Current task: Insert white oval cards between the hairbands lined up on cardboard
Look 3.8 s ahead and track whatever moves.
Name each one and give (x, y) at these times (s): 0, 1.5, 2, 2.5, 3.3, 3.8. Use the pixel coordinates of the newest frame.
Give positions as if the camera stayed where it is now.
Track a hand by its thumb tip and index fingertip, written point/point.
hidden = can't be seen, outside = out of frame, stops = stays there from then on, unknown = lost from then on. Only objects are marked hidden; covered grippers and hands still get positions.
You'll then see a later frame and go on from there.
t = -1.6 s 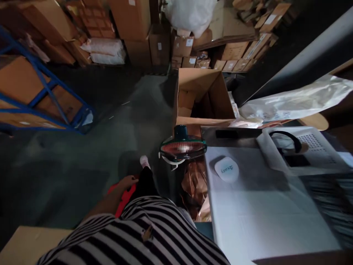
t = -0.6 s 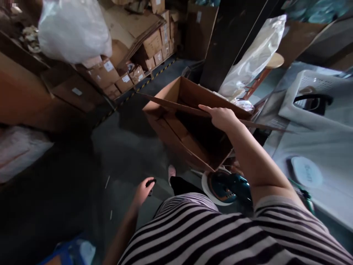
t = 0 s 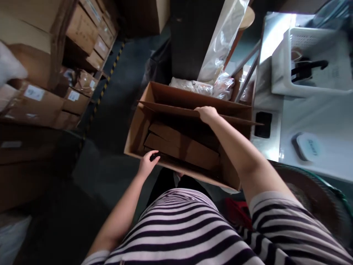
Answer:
large flat cardboard sheet: (197, 114) (184, 137) (187, 128) (187, 128) hidden hidden
black fingerless glove: (154, 156) (166, 142) (180, 134) (211, 138) outside outside
left hand: (158, 156)/(158, 152) (169, 140)/(170, 139) (179, 131)/(181, 130) (206, 130)/(210, 128) outside outside
right hand: (201, 114)/(195, 111) (191, 145)/(193, 144) (187, 133)/(187, 134) (221, 136)/(216, 137) outside outside

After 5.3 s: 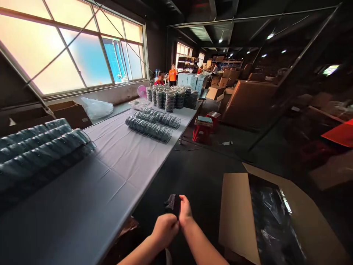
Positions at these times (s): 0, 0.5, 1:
black fingerless glove: (174, 205) (189, 162) (228, 163)
left hand: (174, 219)/(170, 225) (193, 173)/(188, 176) (225, 177)/(220, 177)

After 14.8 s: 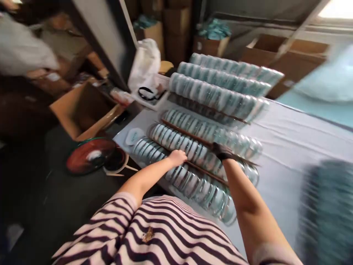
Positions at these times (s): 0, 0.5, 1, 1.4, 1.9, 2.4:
long narrow cardboard strip: (208, 145) (182, 140) (124, 104) (80, 92) (77, 112) hidden
left hand: (185, 160)/(185, 160) (170, 133)/(170, 131) (100, 97)/(86, 89) (85, 104)/(81, 101) (73, 117)/(68, 115) (133, 107)/(133, 99)

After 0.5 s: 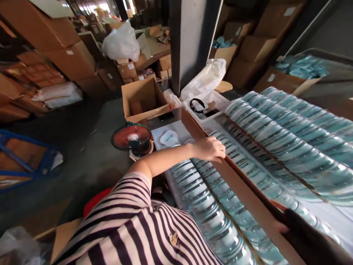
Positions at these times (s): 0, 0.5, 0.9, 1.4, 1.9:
long narrow cardboard strip: (232, 175) (182, 110) (150, 86) (137, 97) hidden
left hand: (221, 161)/(219, 157) (167, 97)/(160, 86) (148, 95)/(146, 92) (133, 101)/(131, 98) (184, 114)/(188, 107)

